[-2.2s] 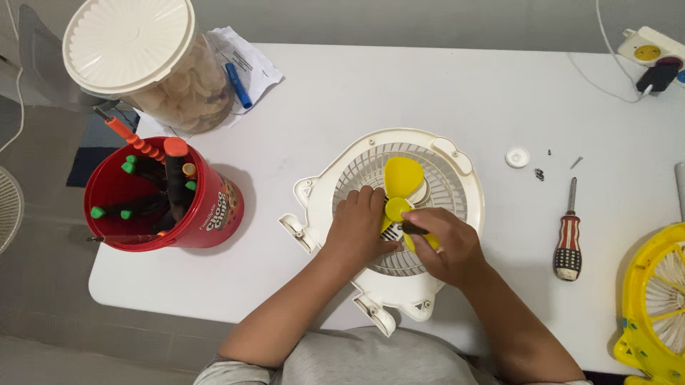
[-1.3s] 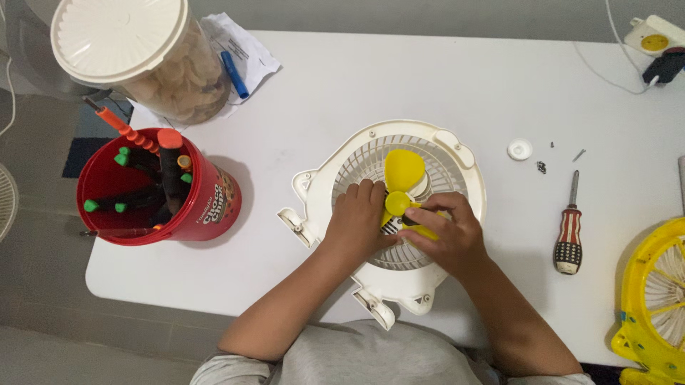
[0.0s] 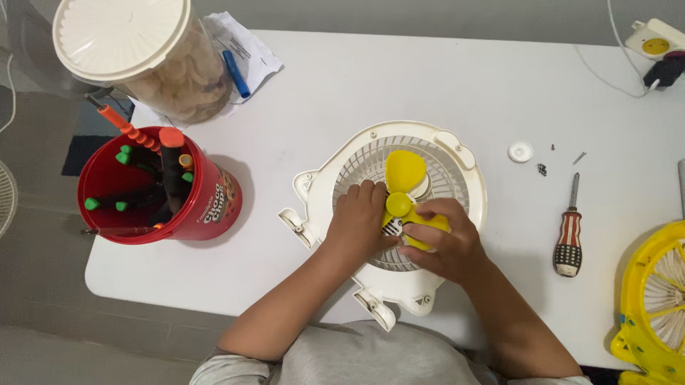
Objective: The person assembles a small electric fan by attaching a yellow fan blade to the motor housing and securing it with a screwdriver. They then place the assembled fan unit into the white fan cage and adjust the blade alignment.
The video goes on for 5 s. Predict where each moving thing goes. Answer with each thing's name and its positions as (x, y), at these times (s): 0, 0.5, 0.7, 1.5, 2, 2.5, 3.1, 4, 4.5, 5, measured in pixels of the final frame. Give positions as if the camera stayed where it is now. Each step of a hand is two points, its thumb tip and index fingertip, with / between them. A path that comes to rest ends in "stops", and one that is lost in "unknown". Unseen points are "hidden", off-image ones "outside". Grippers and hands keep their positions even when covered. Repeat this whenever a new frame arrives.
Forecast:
black and yellow screwdriver: (411, 230) (408, 236) (409, 235) (415, 223) (418, 226) (463, 228) (492, 249) (491, 235) (603, 161) (598, 153)
long silver screw: hidden hidden hidden hidden hidden hidden hidden hidden (556, 155) (595, 157)
right hand: (403, 246)/(409, 227) (397, 253)/(397, 242) (413, 248)/(409, 246) (401, 239)/(423, 214) (433, 231)/(425, 216) (477, 212)/(475, 206) (420, 238)/(416, 226) (427, 232)/(418, 222) (573, 158)/(572, 150) (602, 154)/(604, 153)

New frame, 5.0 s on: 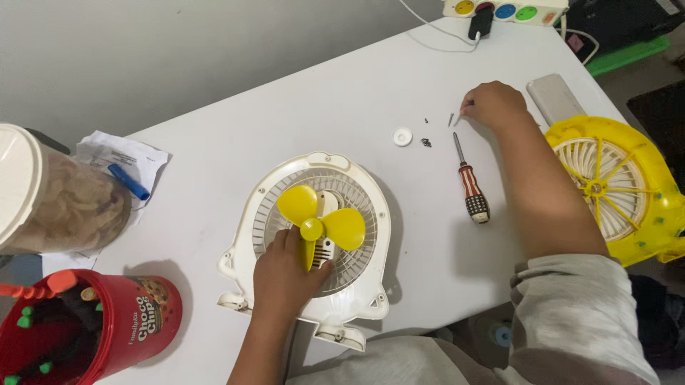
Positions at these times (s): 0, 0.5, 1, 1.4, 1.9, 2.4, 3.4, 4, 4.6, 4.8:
yellow fan blade and motor unit: (312, 229) (314, 228) (315, 226) (316, 229) (313, 231) (313, 231) (309, 232) (307, 234) (300, 223) (298, 220)
white fan cage: (312, 237) (312, 237) (312, 242) (311, 246) (308, 251) (299, 255) (283, 261) stops
black and yellow screwdriver: (439, 124) (442, 117) (370, 203) (424, 193) (417, 203) (405, 225) stops
long silver screw: (458, 120) (448, 125) (434, 131) stops
left hand: (331, 267)/(299, 227) (328, 263)/(296, 224) (338, 274)/(299, 221) (336, 266)/(301, 231) (321, 266)/(299, 226) (334, 265)/(294, 237) (331, 262)/(292, 232) (329, 264)/(289, 234) (323, 255)/(278, 222) (322, 252)/(277, 219)
right hand: (464, 115)/(465, 113) (427, 127)/(432, 117) (353, 216)/(349, 194) (416, 186)/(415, 171) (414, 205)/(413, 186) (335, 211)/(331, 197) (329, 225)/(328, 211) (328, 225)/(326, 210) (354, 207)/(351, 180) (339, 208)/(316, 210)

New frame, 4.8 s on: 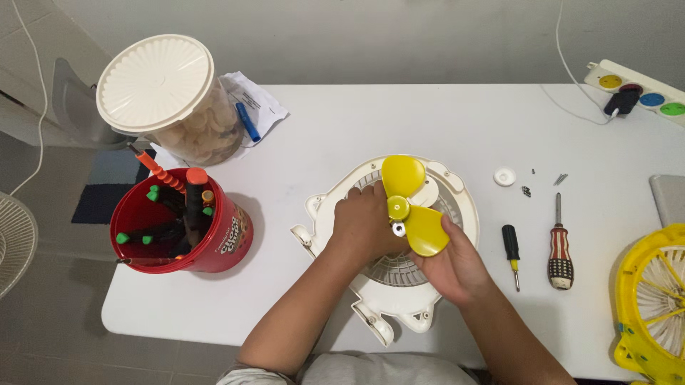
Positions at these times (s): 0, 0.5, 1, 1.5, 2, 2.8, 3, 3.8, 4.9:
yellow fan blade and motor unit: (399, 209) (400, 207) (400, 206) (397, 206) (399, 200) (411, 204) (414, 210) (425, 200) (383, 253)
left hand: (411, 245)/(380, 200) (414, 243)/(380, 201) (412, 243)/(381, 204) (407, 240)/(379, 200) (391, 227)/(390, 189) (385, 203)/(394, 185) (387, 203)/(394, 179) (382, 199)/(390, 210) (385, 198)/(404, 219)
right hand: (445, 212)/(416, 206) (463, 214)/(404, 209) (465, 213)/(405, 206) (420, 225)/(401, 216) (417, 235)/(411, 216) (413, 231)/(414, 207) (416, 226)/(413, 209) (426, 215)/(423, 196) (403, 263)/(388, 232)

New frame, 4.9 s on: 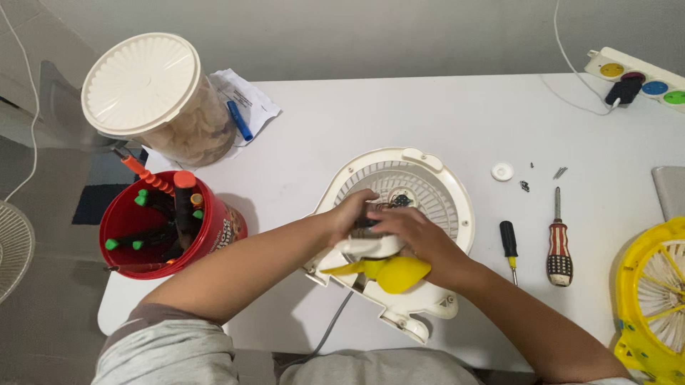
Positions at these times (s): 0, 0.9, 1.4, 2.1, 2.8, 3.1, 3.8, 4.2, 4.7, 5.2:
left hand: (375, 195)/(396, 215) (386, 194)/(393, 211) (387, 189)/(397, 210) (388, 190)/(398, 212) (386, 190)/(400, 210) (387, 190)/(400, 212) (385, 196)/(398, 212) stops
right hand: (390, 262)/(374, 230) (406, 238)/(379, 227) (404, 222)/(395, 208) (402, 225)/(393, 210) (405, 226)/(387, 208) (407, 228)/(386, 209) (402, 228)/(389, 210) (403, 228)/(390, 212) (401, 228)/(389, 209) (408, 230)/(403, 215)

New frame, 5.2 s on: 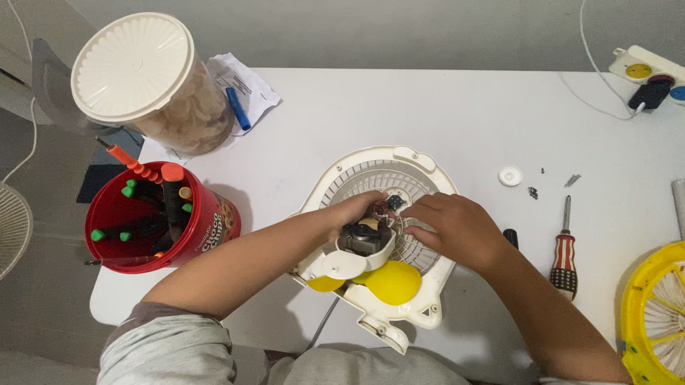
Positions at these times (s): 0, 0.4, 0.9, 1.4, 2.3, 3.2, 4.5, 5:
yellow fan blade and motor unit: (363, 252) (357, 259) (366, 255) (372, 244) (425, 189) (465, 182) (452, 193) (451, 193)
left hand: (385, 196)/(394, 216) (389, 198)/(391, 220) (387, 201)/(392, 220) (376, 185)/(396, 215) (346, 212)/(353, 204) (353, 216)/(356, 214) (367, 239)/(367, 236) (366, 236)/(372, 232)
right hand: (409, 233)/(405, 217) (389, 264)/(366, 244) (392, 263)/(373, 222) (384, 257)/(377, 215) (434, 195)/(432, 171) (464, 192)/(464, 168) (455, 199)/(452, 178) (457, 196)/(452, 176)

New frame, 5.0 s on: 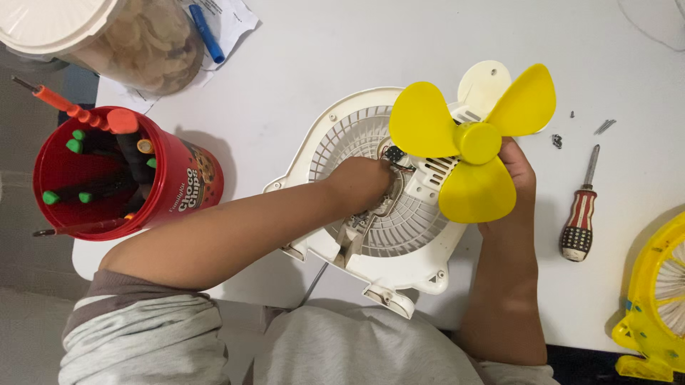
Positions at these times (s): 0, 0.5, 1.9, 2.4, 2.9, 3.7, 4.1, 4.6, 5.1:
yellow fan blade and motor unit: (475, 144) (473, 146) (461, 145) (452, 140) (391, 191) (389, 172) (386, 174) (376, 178) (394, 154)
left hand: (371, 194)/(377, 189) (376, 193)/(379, 194) (378, 192)/(386, 194) (372, 189)/(372, 183) (617, 147)/(603, 145) (563, 99)/(568, 102) (560, 98)/(567, 101) (569, 88)/(580, 90) (653, 215)/(673, 204)
right hand: (483, 148)/(476, 124) (480, 147)/(476, 123) (466, 153)/(481, 113) (465, 152)/(470, 113) (393, 166)/(414, 121) (410, 178)/(414, 138) (409, 178)/(411, 140) (398, 185)/(402, 148) (434, 162)/(434, 134)

